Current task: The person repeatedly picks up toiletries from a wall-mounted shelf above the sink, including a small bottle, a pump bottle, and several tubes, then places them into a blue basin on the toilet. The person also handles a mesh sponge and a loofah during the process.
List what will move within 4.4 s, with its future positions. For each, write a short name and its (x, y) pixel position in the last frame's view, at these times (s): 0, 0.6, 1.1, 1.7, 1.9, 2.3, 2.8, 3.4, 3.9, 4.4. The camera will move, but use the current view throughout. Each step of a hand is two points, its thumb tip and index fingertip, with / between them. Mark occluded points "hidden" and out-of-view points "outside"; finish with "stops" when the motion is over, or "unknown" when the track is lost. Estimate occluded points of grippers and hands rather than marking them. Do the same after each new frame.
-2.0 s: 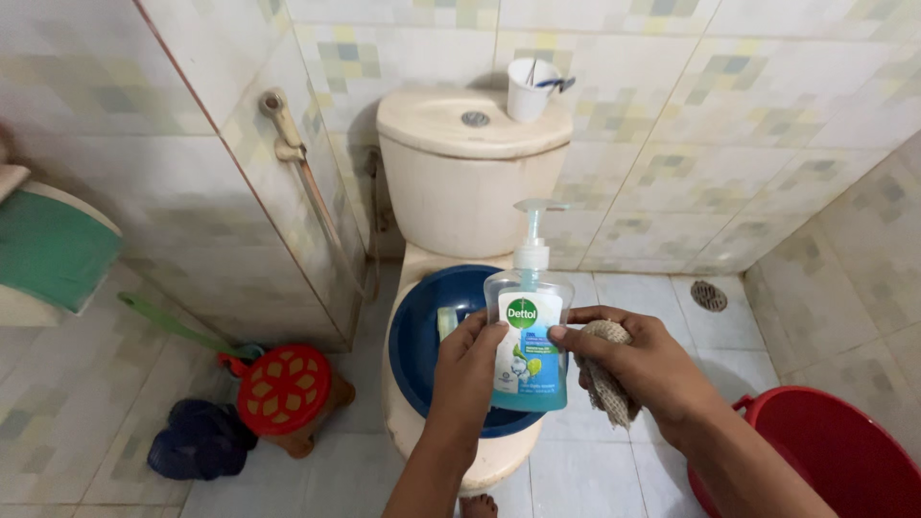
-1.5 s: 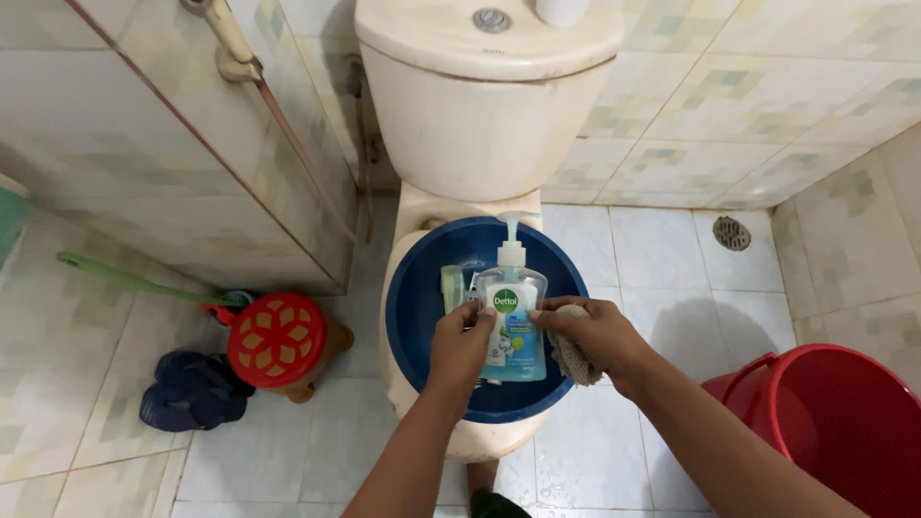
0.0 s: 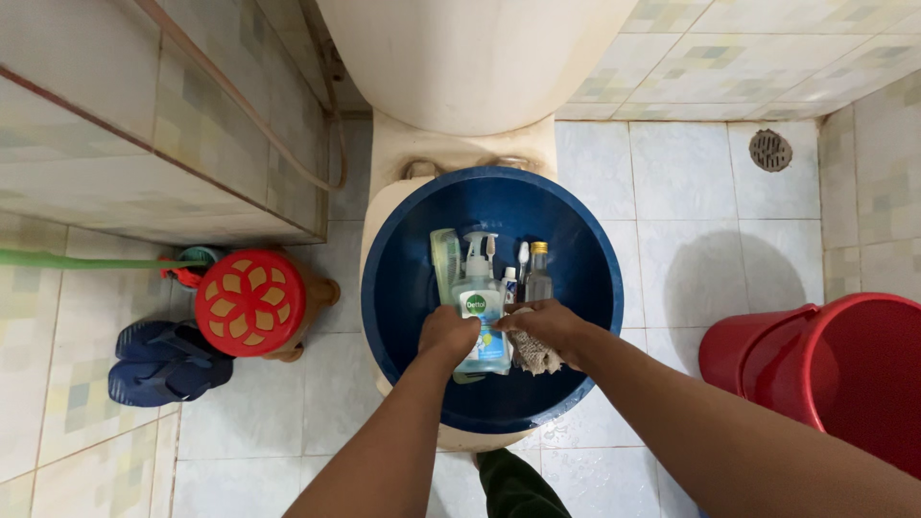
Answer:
beige mesh scrubbing cloth: (534, 345) (540, 349) (553, 367) (601, 442) (639, 492) outside outside hidden hidden hidden
left hand: (473, 325)/(464, 328) (460, 320)/(446, 310) (465, 326)/(458, 319) (519, 379)/(510, 363) (548, 418)/(541, 388) outside unknown
right hand: (494, 329)/(508, 316) (505, 330)/(517, 320) (517, 334)/(521, 330) (567, 396)/(556, 381) (613, 440)/(594, 420) outside unknown

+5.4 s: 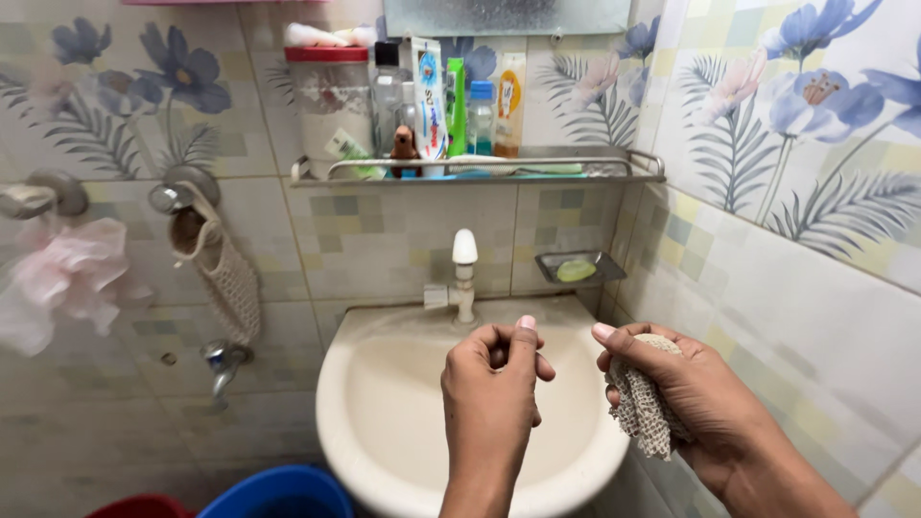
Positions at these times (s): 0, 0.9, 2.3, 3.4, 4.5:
orange Lily face wash tube: (509, 105) (509, 105) (545, 62) (546, 224) (551, 343)
beige mesh scrubbing cloth: (645, 396) (564, 143) (581, 113) (614, 294) (638, 445)
left hand: (525, 319)/(539, 354) (537, 136)/(512, 127) (523, 107)/(514, 100) (532, 248)/(538, 254) (546, 384)/(550, 376)
right hand: (605, 327)/(611, 352) (523, 114)/(541, 126) (548, 77)/(556, 90) (577, 245)/(577, 258) (583, 384)/(582, 382)

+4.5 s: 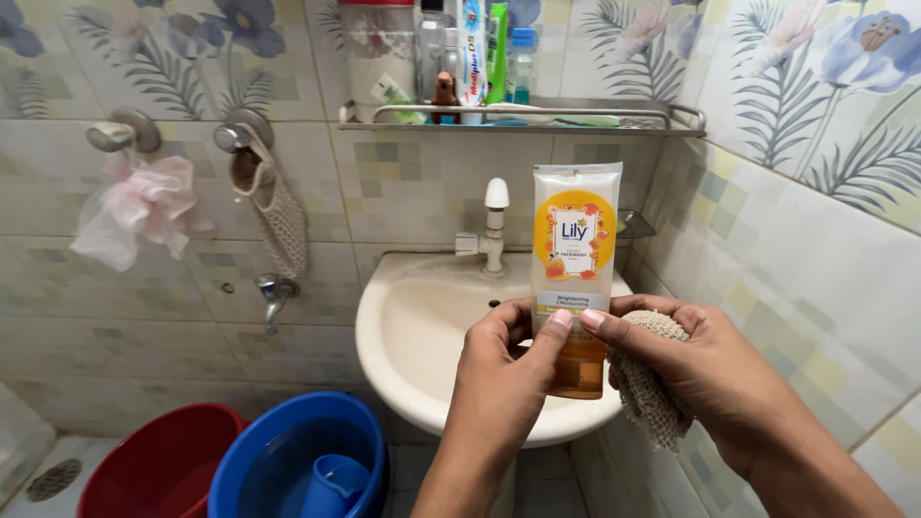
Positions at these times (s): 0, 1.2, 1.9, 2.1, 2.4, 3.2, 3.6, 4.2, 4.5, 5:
orange Lily face wash tube: (573, 276) (158, 350) outside hidden hidden hidden hidden hidden outside outside
beige mesh scrubbing cloth: (651, 378) (336, 415) outside outside outside hidden hidden outside outside outside
left hand: (564, 309)/(569, 308) (155, 403)/(193, 387) outside unknown
right hand: (602, 319)/(602, 321) (255, 376)/(286, 363) outside outside unknown

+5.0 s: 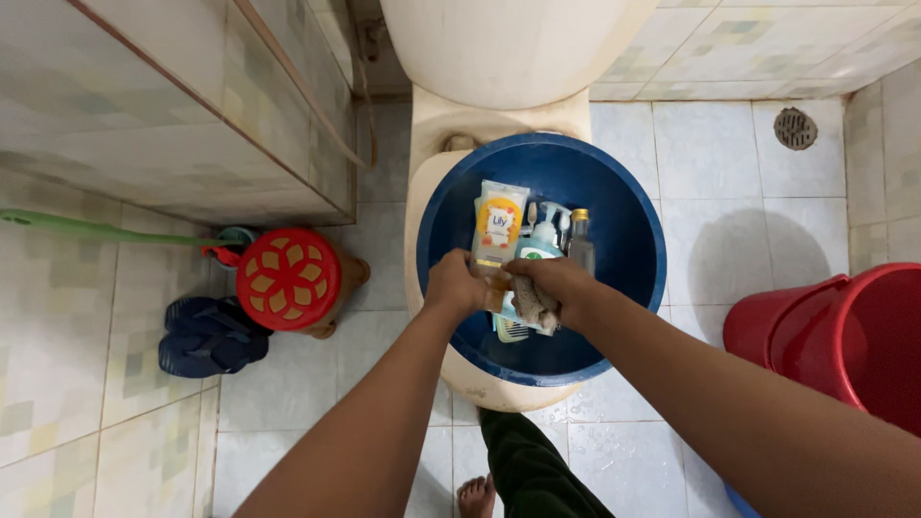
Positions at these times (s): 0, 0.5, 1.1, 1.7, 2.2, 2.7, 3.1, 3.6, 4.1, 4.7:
orange Lily face wash tube: (497, 240) (490, 238) (496, 237) (491, 235) (470, 252) (456, 271) (456, 271) (456, 271) (456, 271) hidden
beige mesh scrubbing cloth: (532, 301) (520, 296) (521, 297) (523, 295) (525, 324) (526, 383) (538, 422) (595, 499) outside outside
left hand: (496, 284)/(472, 260) (499, 276)/(469, 269) (499, 279)/(470, 273) (479, 271)/(464, 264) (476, 283)/(470, 273) (459, 333)/(456, 341) (464, 367)/(465, 372) (517, 400)/(508, 409) outside outside
right hand: (507, 267)/(510, 277) (493, 266)/(500, 277) (497, 270)/(503, 277) (498, 262)/(503, 271) (499, 286)/(509, 296) (503, 337)/(511, 352) (534, 370)/(525, 388) (610, 447)/(594, 459) outside outside

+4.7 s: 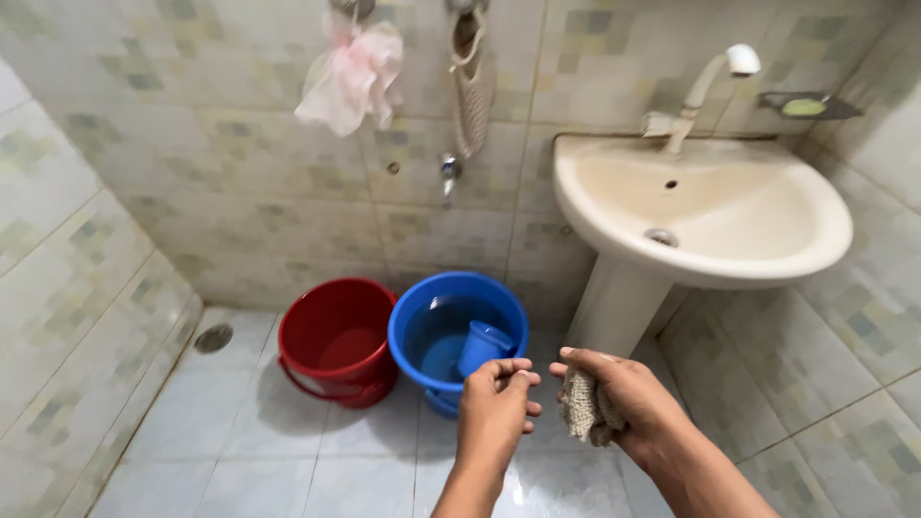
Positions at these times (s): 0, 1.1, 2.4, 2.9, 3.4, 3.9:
beige mesh scrubbing cloth: (590, 406) (808, 273) outside outside outside outside
left hand: (523, 373)/(528, 366) (748, 199)/(747, 203) outside outside outside outside
right hand: (569, 351)/(555, 366) (816, 206)/(786, 211) outside outside outside outside

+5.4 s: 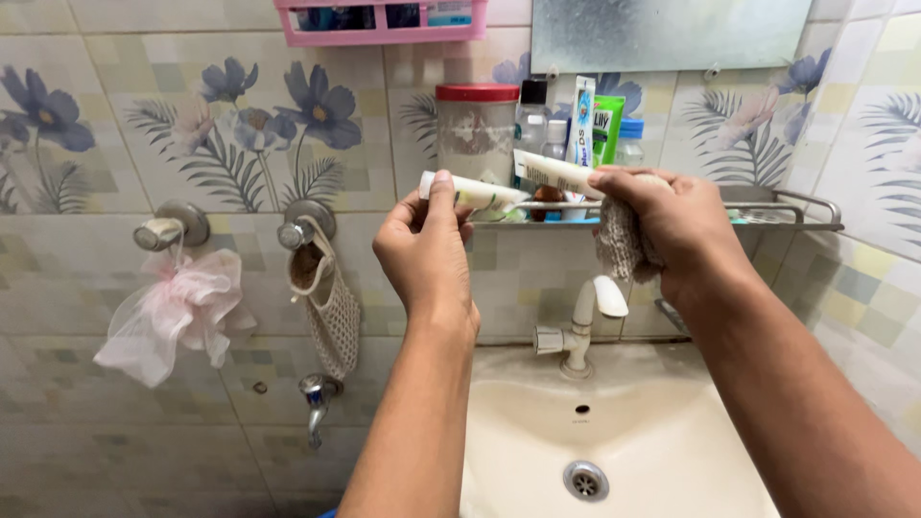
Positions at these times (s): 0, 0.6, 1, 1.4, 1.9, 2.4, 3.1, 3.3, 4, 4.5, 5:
beige mesh scrubbing cloth: (627, 235) (613, 443) outside outside outside outside hidden hidden hidden hidden hidden
small white tube: (473, 194) (462, 376) (462, 477) outside outside outside hidden hidden hidden hidden hidden
small white tube: (558, 174) (537, 335) (540, 420) (510, 474) outside outside hidden hidden hidden hidden hidden
left hand: (440, 176)/(453, 189) (422, 339)/(454, 335) (417, 431)/(456, 425) (386, 505)/(429, 488) outside outside unknown
right hand: (598, 176)/(594, 180) (589, 360)/(560, 373) (592, 458)/(554, 478) outside outside outside unknown

